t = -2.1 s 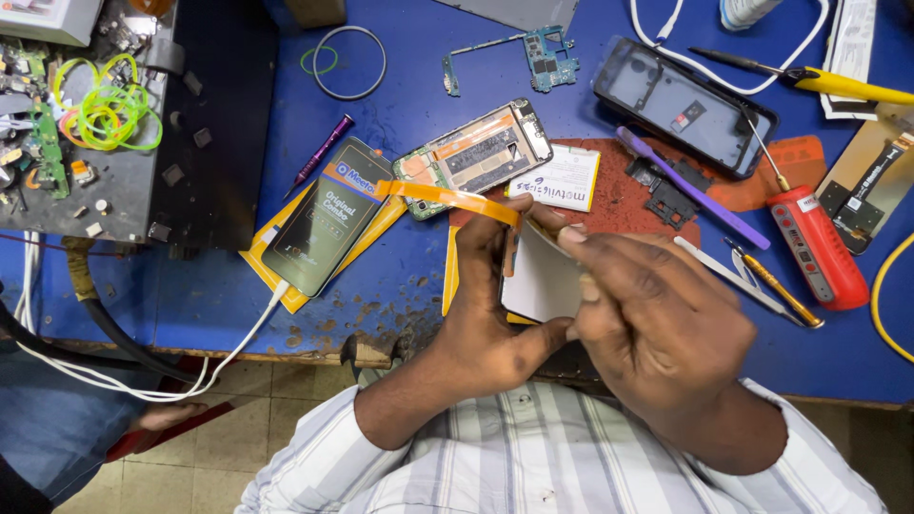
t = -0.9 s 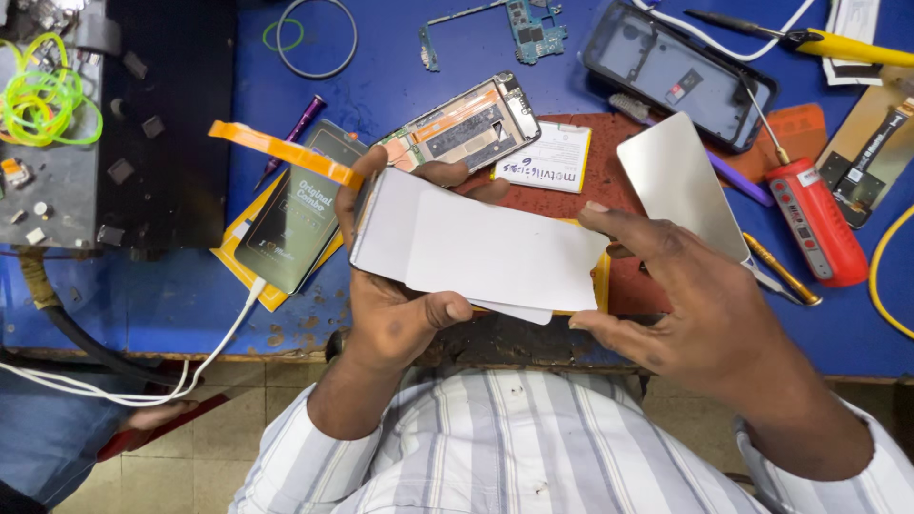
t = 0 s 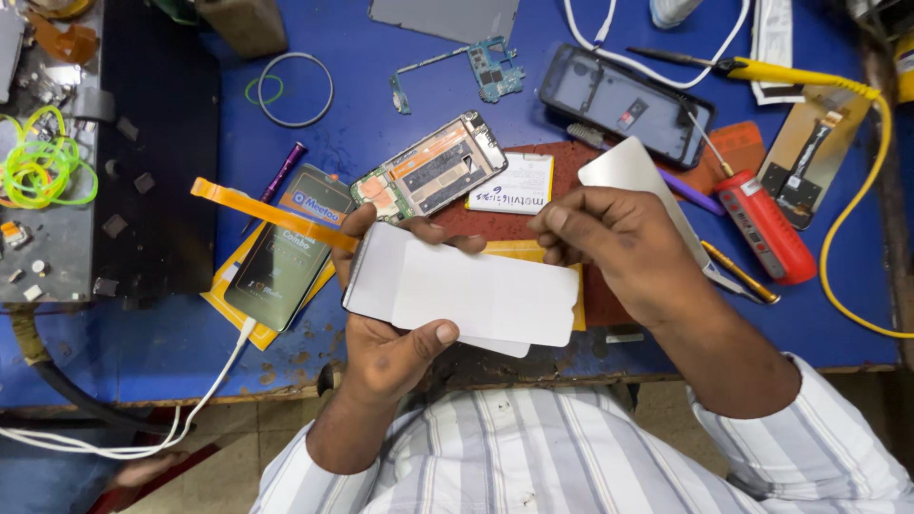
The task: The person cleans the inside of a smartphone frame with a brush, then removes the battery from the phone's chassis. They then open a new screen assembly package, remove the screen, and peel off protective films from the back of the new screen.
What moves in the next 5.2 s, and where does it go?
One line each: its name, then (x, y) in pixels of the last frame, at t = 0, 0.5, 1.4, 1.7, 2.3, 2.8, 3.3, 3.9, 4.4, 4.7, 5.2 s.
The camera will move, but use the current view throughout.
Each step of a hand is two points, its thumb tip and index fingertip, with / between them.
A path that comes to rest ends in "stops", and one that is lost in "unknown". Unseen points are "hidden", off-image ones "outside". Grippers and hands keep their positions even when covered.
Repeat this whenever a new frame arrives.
phone screen assembly with orange flex cable: (443, 293) (429, 294) (423, 292) (425, 291) (423, 293) (449, 295) (436, 289) (490, 315) (469, 306) (470, 307) (440, 278)
white backing sheet: (474, 290) (458, 293) (453, 291) (453, 291) (452, 296) (478, 294) (682, 181) (695, 97) stops
left hand: (455, 324)/(370, 206) (431, 320)/(354, 209) (423, 312)/(361, 208) (422, 310)/(361, 209) (421, 318)/(359, 217) (447, 319)/(376, 209) (403, 310)/(371, 194) (481, 355)/(443, 224) (459, 350)/(411, 220) (462, 349)/(412, 218) (432, 309)/(367, 205)
right hand: (555, 215)/(539, 228) (657, 116)/(584, 117) (661, 114)/(598, 102) (651, 128)/(617, 120) (704, 155)/(718, 143) (538, 366)/(541, 292) (724, 211)/(732, 197) (521, 330)/(538, 286) (539, 304)/(529, 270) (557, 258)/(543, 252) (544, 332)/(560, 318)

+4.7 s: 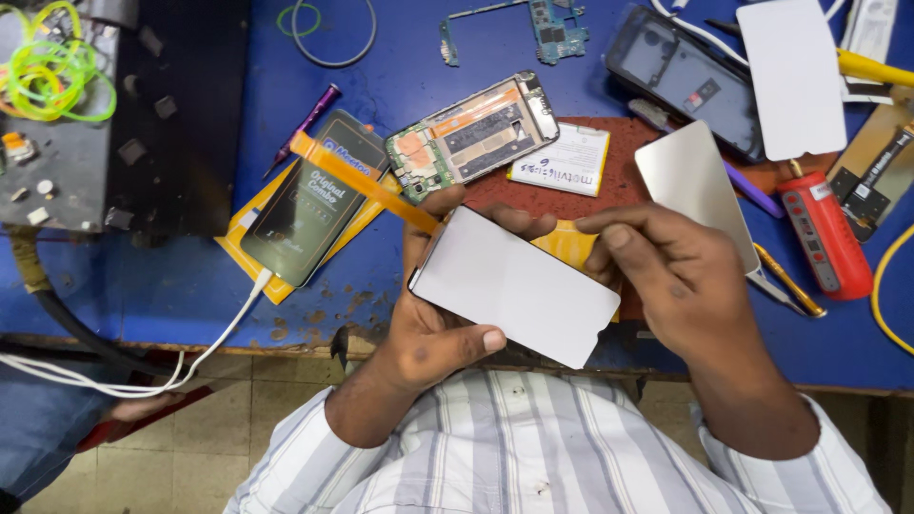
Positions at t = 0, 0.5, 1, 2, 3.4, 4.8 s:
phone screen assembly with orange flex cable: (513, 287) (481, 251) (483, 252) (488, 258) (532, 265) (534, 264)
left hand: (499, 331)/(458, 182) (474, 285)/(407, 162) (484, 277)/(412, 166) (493, 280)/(423, 162) (559, 306)/(486, 207) (557, 307)/(488, 210)
right hand: (602, 244)/(586, 236) (582, 322)/(605, 310) (576, 329)/(602, 319) (593, 324)/(629, 316) (508, 322)/(580, 315) (511, 314)/(566, 320)

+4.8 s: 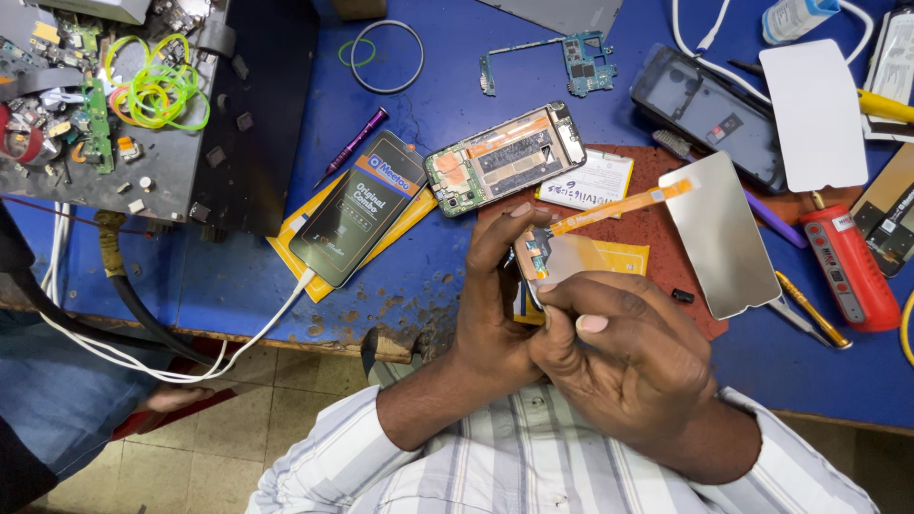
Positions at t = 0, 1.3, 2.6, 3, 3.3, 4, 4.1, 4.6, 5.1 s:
right hand: (536, 315)/(588, 321) (545, 313)/(607, 319) (547, 313)/(616, 312) (550, 313)/(616, 312) (541, 311)/(595, 319) (531, 306)/(575, 292) (533, 307)/(574, 291) (547, 307)/(593, 291) (550, 310)/(604, 295)

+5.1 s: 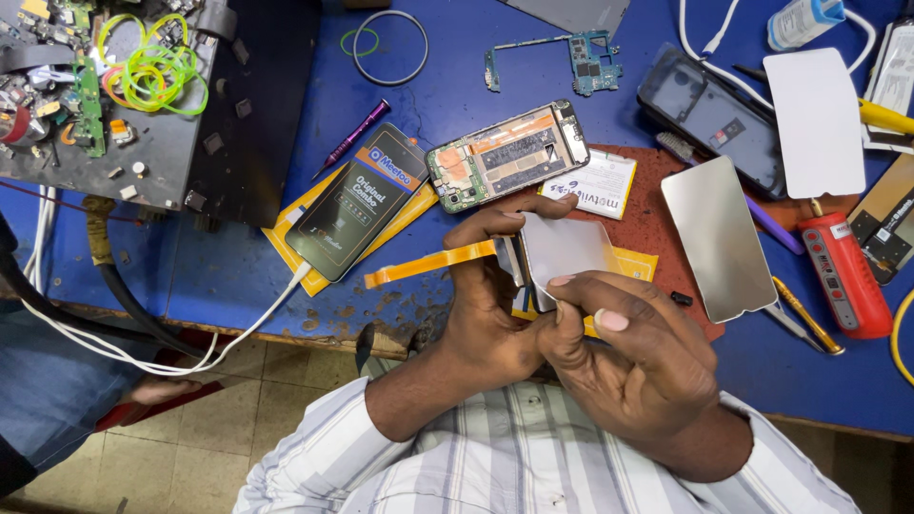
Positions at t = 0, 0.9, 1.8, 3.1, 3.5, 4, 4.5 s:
right hand: (550, 311)/(607, 297) (560, 308)/(622, 291) (557, 296)/(612, 282) (559, 282)/(610, 269) (563, 285)/(623, 273) (566, 282)/(626, 274) (560, 282)/(605, 267)

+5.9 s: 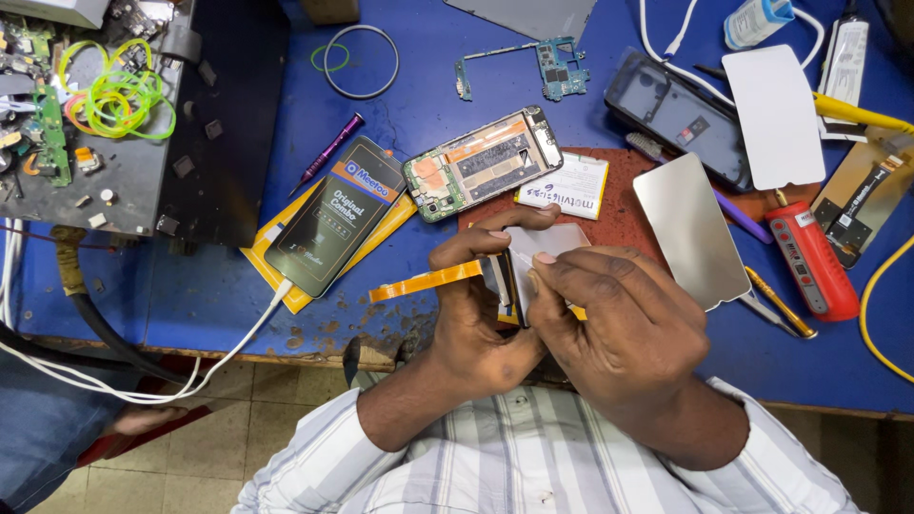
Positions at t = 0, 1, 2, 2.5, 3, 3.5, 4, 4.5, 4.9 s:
phone screen assembly with orange flex cable: (546, 271) (547, 275) (546, 273) (546, 273) (524, 261) (529, 263) (542, 289) stops
translucent plastic film: (551, 263) (551, 263) (550, 261) (551, 260) (547, 251) (568, 231) (563, 281) stops
left hand: (561, 305)/(505, 249) (560, 305)/(506, 243) (561, 306)/(504, 239) (557, 305)/(506, 241) (539, 301)/(474, 222) (540, 304)/(477, 217) (560, 334)/(519, 251) stops
right hand: (533, 279)/(554, 266) (528, 277)/(555, 268) (532, 267)/(558, 266) (538, 264)/(560, 263) (569, 265)/(576, 230) (596, 250)/(610, 234) (541, 264)/(565, 260) (543, 267)/(568, 256) (546, 272)/(567, 257)

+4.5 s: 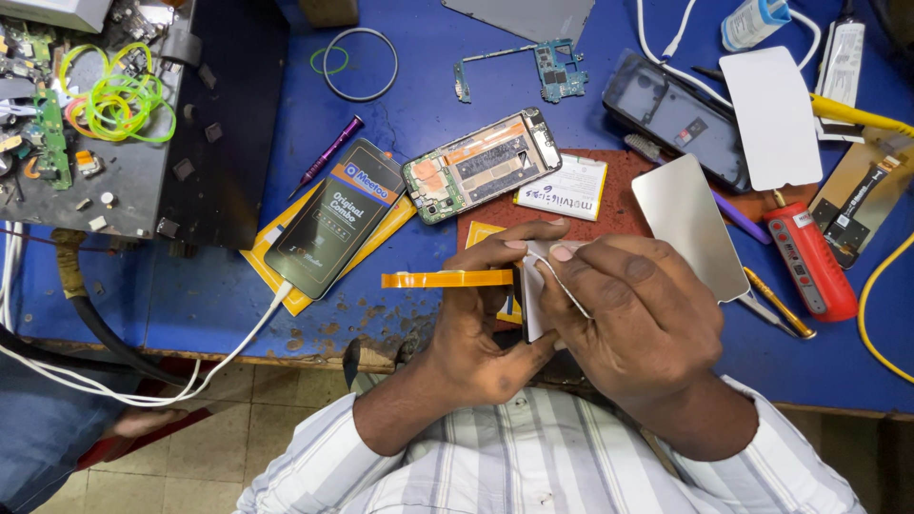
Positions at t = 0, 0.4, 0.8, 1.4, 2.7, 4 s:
translucent plastic film: (563, 286) (561, 285) (608, 249) (655, 235) (633, 260) (635, 270)
left hand: (565, 334)/(522, 252) (565, 334)/(522, 252) (567, 341)/(520, 260) (565, 344)/(524, 265) (571, 344)/(527, 271) (561, 327)/(508, 270)
right hand: (541, 266)/(566, 256) (544, 271)/(564, 257) (550, 288)/(560, 272) (543, 327)/(560, 285) (557, 310)/(556, 288) (549, 322)/(547, 296)

